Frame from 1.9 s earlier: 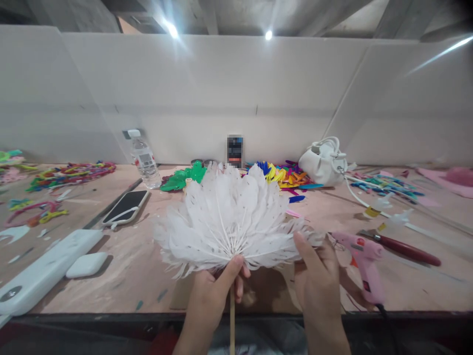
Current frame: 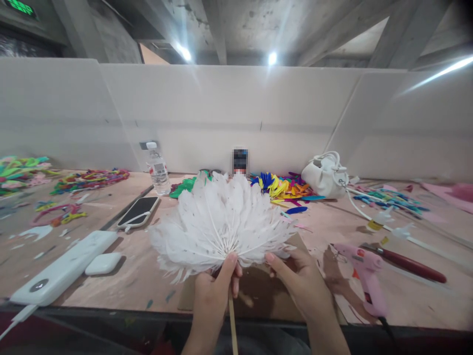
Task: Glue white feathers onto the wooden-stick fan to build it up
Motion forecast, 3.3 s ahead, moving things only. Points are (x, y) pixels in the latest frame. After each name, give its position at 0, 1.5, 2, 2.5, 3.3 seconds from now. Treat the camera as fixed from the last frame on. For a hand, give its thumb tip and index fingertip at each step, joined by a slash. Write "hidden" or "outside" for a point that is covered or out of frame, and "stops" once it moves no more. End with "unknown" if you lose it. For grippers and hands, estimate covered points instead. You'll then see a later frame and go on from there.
left hand: (238, 252)/(239, 279) (243, 254)/(246, 279) (241, 252)/(247, 277) (239, 250)/(245, 277) (222, 243)/(243, 263)

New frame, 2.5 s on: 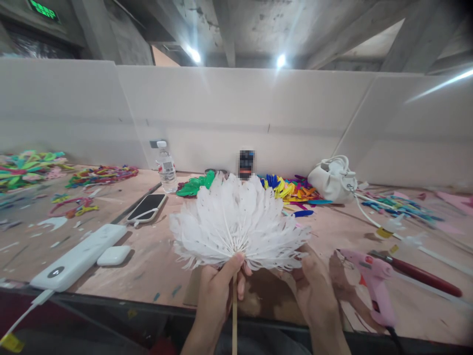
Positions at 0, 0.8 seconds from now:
left hand: (245, 249)/(250, 275) (228, 241)/(248, 262)

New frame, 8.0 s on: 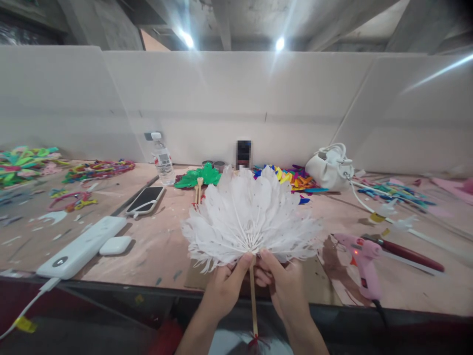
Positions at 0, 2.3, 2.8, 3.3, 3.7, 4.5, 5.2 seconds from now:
white feather fan with wooden handle: (250, 226) (237, 226) (240, 226) (244, 226) (182, 217) (182, 214) (199, 214)
single white feather: hidden hidden hidden hidden (266, 195) (260, 192) (242, 197)
left hand: (253, 255)/(259, 272) (246, 250)/(245, 280) (248, 250)/(255, 280) (250, 252)/(258, 284) (203, 238)/(205, 263) (202, 232)/(204, 247) (214, 236)/(219, 246)
right hand: (260, 248)/(269, 264) (252, 254)/(257, 265) (257, 251)/(258, 257) (258, 252)/(258, 268) (257, 248)/(255, 239) (261, 197)/(263, 193) (259, 191)/(259, 194)

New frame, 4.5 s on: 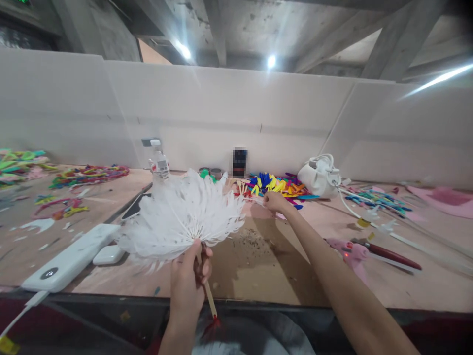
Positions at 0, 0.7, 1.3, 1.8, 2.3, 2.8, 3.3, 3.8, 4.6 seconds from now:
white feather fan with wooden handle: (185, 221) (201, 221) (201, 226) (198, 225) (198, 225) (204, 227) (199, 228) stops
single white feather: (258, 200) (244, 204) (236, 223) (238, 215) (237, 219) (240, 217) (237, 216) (238, 220) (240, 214)
left hand: (205, 238)/(205, 253) (216, 242)/(221, 253) (219, 245)/(221, 262) (215, 245)/(215, 259) (213, 245)/(216, 259) (223, 250)/(218, 266) (216, 249)/(218, 265) (219, 252)/(218, 270) (217, 250)/(215, 268)
right hand: (258, 204)/(260, 201) (259, 198)/(260, 202) (242, 218)/(242, 224) (247, 208)/(249, 212) (242, 214)/(247, 215) (248, 207)/(251, 212) (245, 206)/(249, 208) (243, 211)/(248, 214) (246, 204)/(250, 210)

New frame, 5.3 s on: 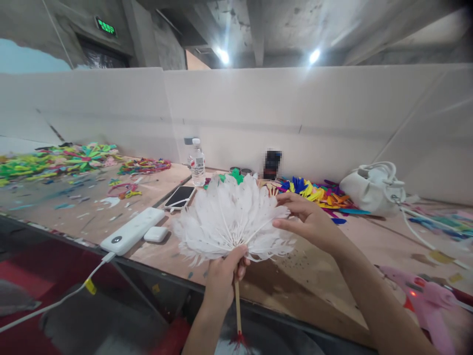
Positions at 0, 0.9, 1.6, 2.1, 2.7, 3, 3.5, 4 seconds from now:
white feather fan with wooden handle: (233, 225) (255, 229) (256, 232) (260, 241) (264, 244) (264, 239) (274, 246) (276, 245)
single white feather: (271, 216) (297, 199) (274, 210) (271, 207) (275, 212) (288, 201) (257, 211) (239, 236)
left hand: (247, 244)/(247, 263) (261, 250)/(263, 272) (262, 251)/(257, 280) (256, 251)/(247, 290) (261, 253)/(252, 284) (264, 260)/(259, 281) (273, 257)/(263, 275) (274, 259)/(267, 272)
right hand: (271, 222)/(274, 221) (303, 192)/(306, 193) (275, 212)/(278, 209) (274, 210)/(276, 203) (269, 220)/(271, 215) (286, 202)/(290, 197) (262, 220)/(257, 221) (250, 232)/(247, 241)

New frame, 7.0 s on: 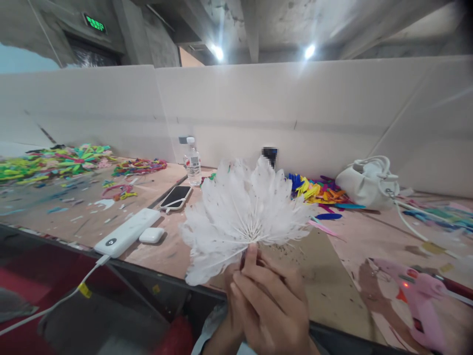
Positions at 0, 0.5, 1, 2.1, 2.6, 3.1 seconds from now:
white feather fan with wooden handle: hidden (251, 218) (293, 224) (266, 258) (282, 219) (289, 229)
single white feather: hidden (213, 248) (295, 268) (272, 301) (231, 227) (243, 242)
right hand: (244, 284)/(235, 280) (280, 284)/(270, 287) (279, 287)/(276, 269) unknown

